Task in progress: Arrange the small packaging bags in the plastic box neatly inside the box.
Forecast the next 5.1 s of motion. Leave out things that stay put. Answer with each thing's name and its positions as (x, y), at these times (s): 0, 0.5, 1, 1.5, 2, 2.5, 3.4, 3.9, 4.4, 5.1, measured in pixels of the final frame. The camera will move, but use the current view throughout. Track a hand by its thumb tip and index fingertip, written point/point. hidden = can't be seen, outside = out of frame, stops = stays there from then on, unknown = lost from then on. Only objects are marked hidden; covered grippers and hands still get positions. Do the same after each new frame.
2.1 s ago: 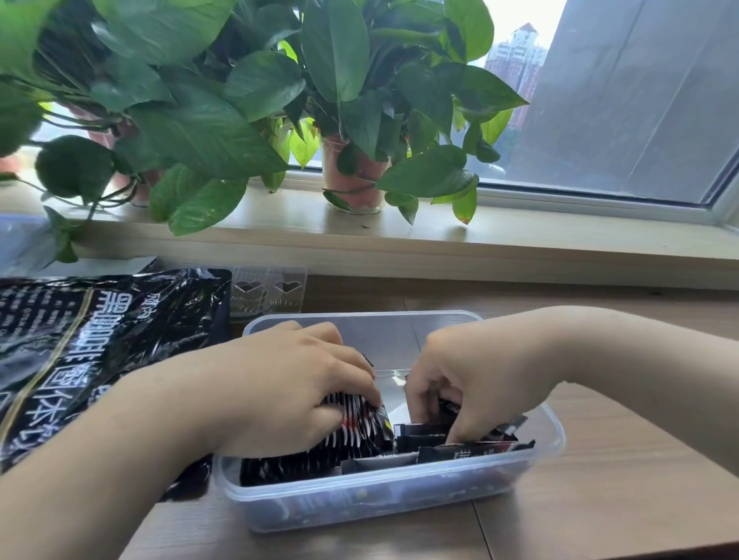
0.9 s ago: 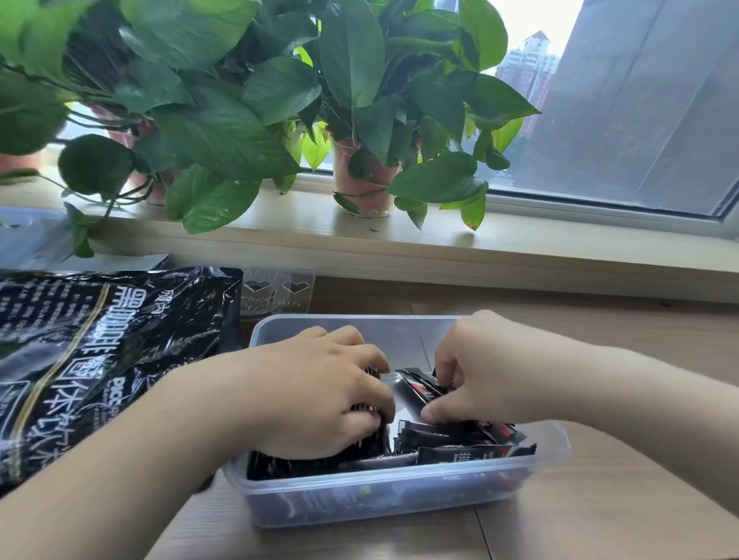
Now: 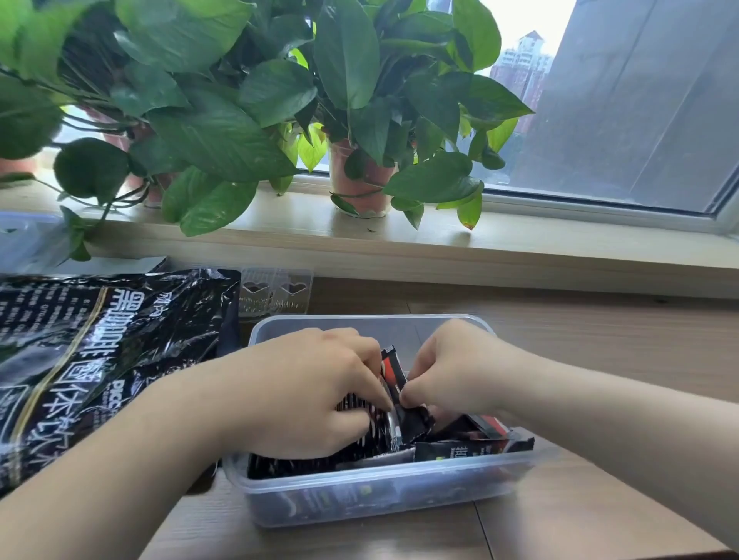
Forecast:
black and red coffee sachet: (404, 394) (391, 398) (395, 410) hidden hidden hidden hidden hidden hidden hidden
bunch of black coffee sachets: hidden hidden hidden (463, 396) (457, 391) (448, 388) (434, 377) (435, 377) (443, 385) (443, 392)
left hand: (370, 406)/(412, 400) (364, 402)/(388, 405) (358, 411)/(402, 393) (359, 423)/(423, 411) (365, 419)/(412, 410) (365, 415)/(414, 409) (405, 404)/(422, 396) (400, 406)/(435, 388) stops
right hand: (404, 396)/(412, 401) (378, 384)/(393, 408) (394, 399)/(395, 399) (445, 344)/(470, 353) (456, 384)/(477, 373) (439, 399)/(474, 386) (431, 392)/(461, 371) (432, 384)/(459, 378) (436, 380)/(481, 387) (453, 393)/(454, 385)

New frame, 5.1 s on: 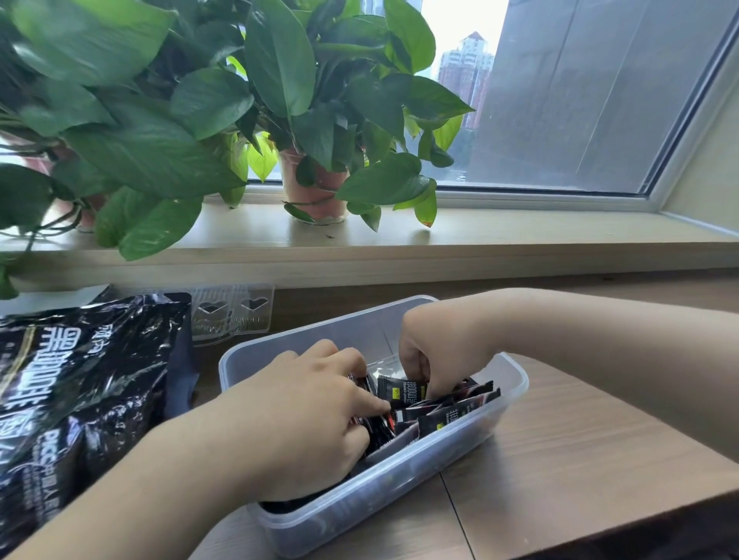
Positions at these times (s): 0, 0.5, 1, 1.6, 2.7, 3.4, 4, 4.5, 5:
bunch of black coffee sachets: (413, 393) (412, 392) (413, 348) (430, 310) (447, 318) (453, 285) (427, 289) (389, 311) (374, 318)
left hand: (364, 416)/(402, 389) (360, 414)/(402, 390) (362, 418)/(403, 392) (335, 430)/(397, 411) (407, 373)/(409, 380) (427, 277)/(421, 271) (414, 269)/(430, 325) (381, 305)/(359, 347) (372, 326)/(366, 344)
right hand: (423, 392)/(423, 384) (416, 400)/(419, 389) (403, 375)/(416, 347) (403, 323)/(427, 317) (420, 309)/(428, 305) (476, 264)/(453, 266) (428, 277)/(402, 278) (395, 305)/(400, 286) (385, 320)/(371, 283)

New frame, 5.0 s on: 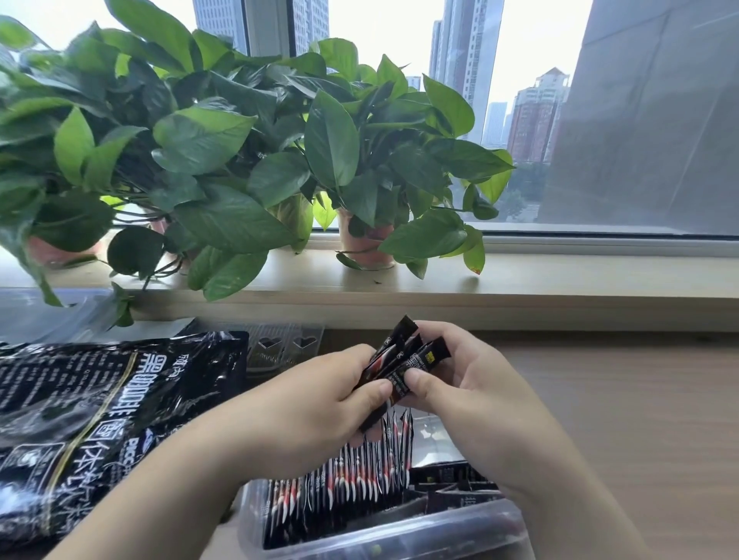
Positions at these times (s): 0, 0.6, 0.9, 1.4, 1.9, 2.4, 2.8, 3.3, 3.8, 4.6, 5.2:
bunch of black coffee sachets: (395, 369) (390, 370) (401, 384) (399, 354) (387, 353) (390, 358) (387, 354) (390, 356) (387, 348) (402, 367) (395, 371)
left hand: (392, 378)/(385, 394) (400, 388)/(380, 399) (412, 409)/(393, 404) (421, 366)/(412, 342) (394, 328)/(377, 353) (378, 317)/(391, 353) (367, 317)/(382, 342) (397, 335)/(391, 362) (389, 325)/(392, 337) (389, 325)/(383, 336) (375, 323)/(365, 376)
right hand: (406, 372)/(393, 336) (408, 346)/(382, 313) (401, 350)/(410, 368) (432, 331)/(422, 352) (414, 325)/(389, 348) (412, 326)/(396, 349) (393, 374)/(394, 330) (403, 372)/(402, 326) (411, 326)/(391, 341) (402, 381)/(402, 351) (393, 391)/(388, 363)

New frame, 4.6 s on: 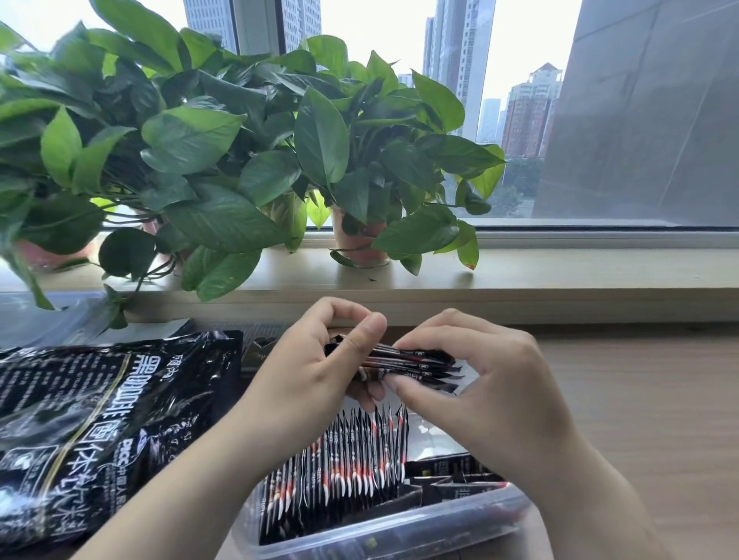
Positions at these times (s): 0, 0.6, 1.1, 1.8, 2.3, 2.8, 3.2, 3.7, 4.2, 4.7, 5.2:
bunch of black coffee sachets: (394, 361) (388, 366) (388, 377) (458, 356) (464, 350) (475, 350) (487, 341) (488, 338) (481, 340) (485, 339) (464, 356)
few loose black and red sachets: (447, 469) (447, 469) (447, 469) (447, 469) (471, 465) (455, 484) (440, 470) (348, 414) (308, 514) stops
left hand: (379, 320)/(375, 331) (367, 318)/(359, 372) (372, 328)/(357, 378) (369, 393)/(398, 407) (464, 474)/(452, 447) (474, 481)/(465, 459) (463, 453)/(448, 444) (372, 397)/(372, 400) (296, 406)/(282, 413) (403, 419)/(454, 446) (350, 425)/(411, 450)
right hand: (395, 375)/(393, 346) (386, 386)/(380, 357) (384, 389)/(382, 384) (449, 363)/(459, 363) (459, 350)/(465, 355) (470, 350)/(477, 353) (482, 339)/(488, 343) (480, 336)/(489, 338) (473, 339)/(482, 341) (476, 337)/(484, 341) (456, 351)/(466, 361)

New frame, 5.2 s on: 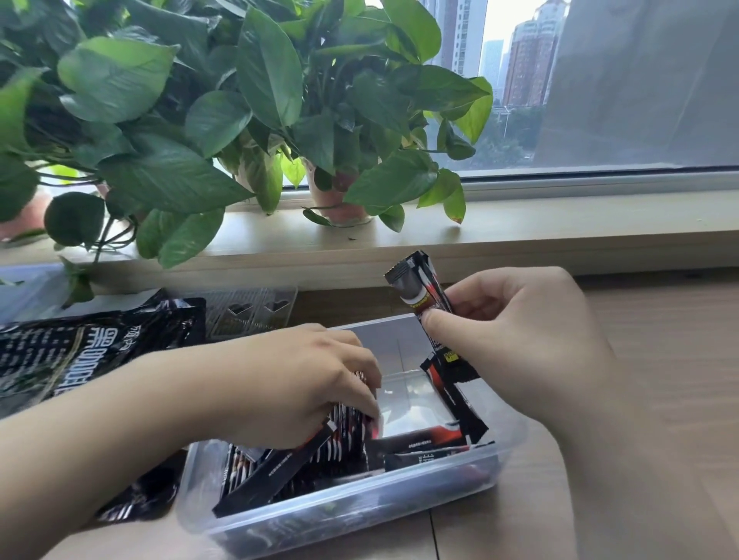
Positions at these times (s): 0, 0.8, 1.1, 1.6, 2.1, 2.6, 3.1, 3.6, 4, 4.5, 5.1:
bunch of black coffee sachets: (433, 314) (411, 399) (397, 401) (392, 410) (404, 406) (408, 404) (404, 409) (408, 408) (400, 410) (398, 409) (388, 418)
black and red coffee sachet: (418, 442) (418, 442) (418, 442) (418, 442) (399, 443) (380, 444) (384, 439) (384, 426) (376, 421) hidden hidden
left hand: (316, 392)/(382, 414) (354, 416)/(387, 423) (353, 408)/(393, 429) (337, 412)/(376, 425) (341, 417)/(401, 416) (356, 415)/(369, 445) (353, 403)/(391, 417) (361, 407)/(393, 416) (348, 400)/(393, 403) (371, 416)/(379, 388) (372, 425)/(397, 394)
right hand: (423, 309)/(434, 319) (401, 389)/(428, 392) (391, 387)/(411, 395) (378, 405)/(407, 406) (408, 385)/(418, 405) (422, 393)/(429, 406) (397, 408)/(428, 412) (431, 403)/(435, 408) (387, 407)/(427, 408) (385, 401)/(405, 398) (400, 423)/(396, 401)

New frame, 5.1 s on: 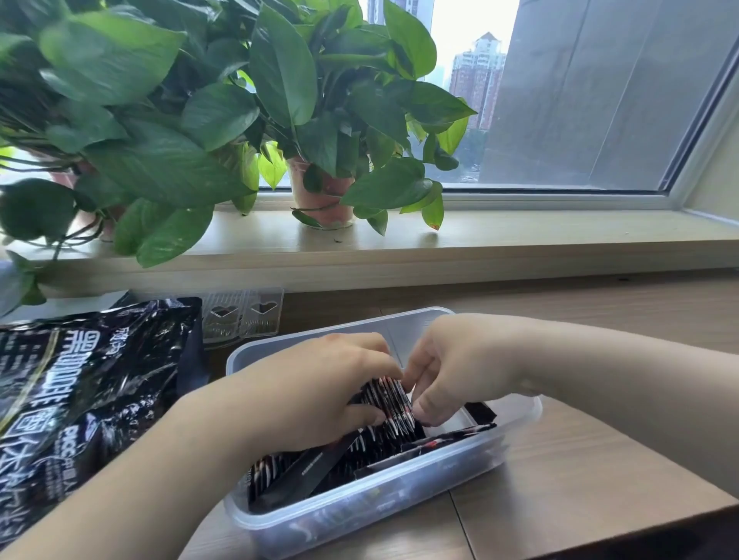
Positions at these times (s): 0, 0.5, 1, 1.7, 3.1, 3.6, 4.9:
few loose black and red sachets: (306, 469) (306, 469) (306, 469) (306, 469) (306, 469) (306, 469) (336, 419)
black coffee sachet with yellow mark: (478, 412) (478, 412) (468, 398) (476, 402) (456, 348) (410, 396) hidden
left hand: (390, 415)/(410, 384) (380, 410)/(433, 403) (380, 415)/(422, 414) (377, 409)/(422, 409) (374, 408)/(425, 406) (377, 403)/(428, 398) (354, 457)/(338, 372)
right hand: (414, 412)/(404, 393) (447, 363)/(414, 352) (480, 373)/(441, 401) (478, 378)/(460, 410) (443, 346)/(447, 345) (399, 384)/(416, 387) (418, 371)/(444, 395)

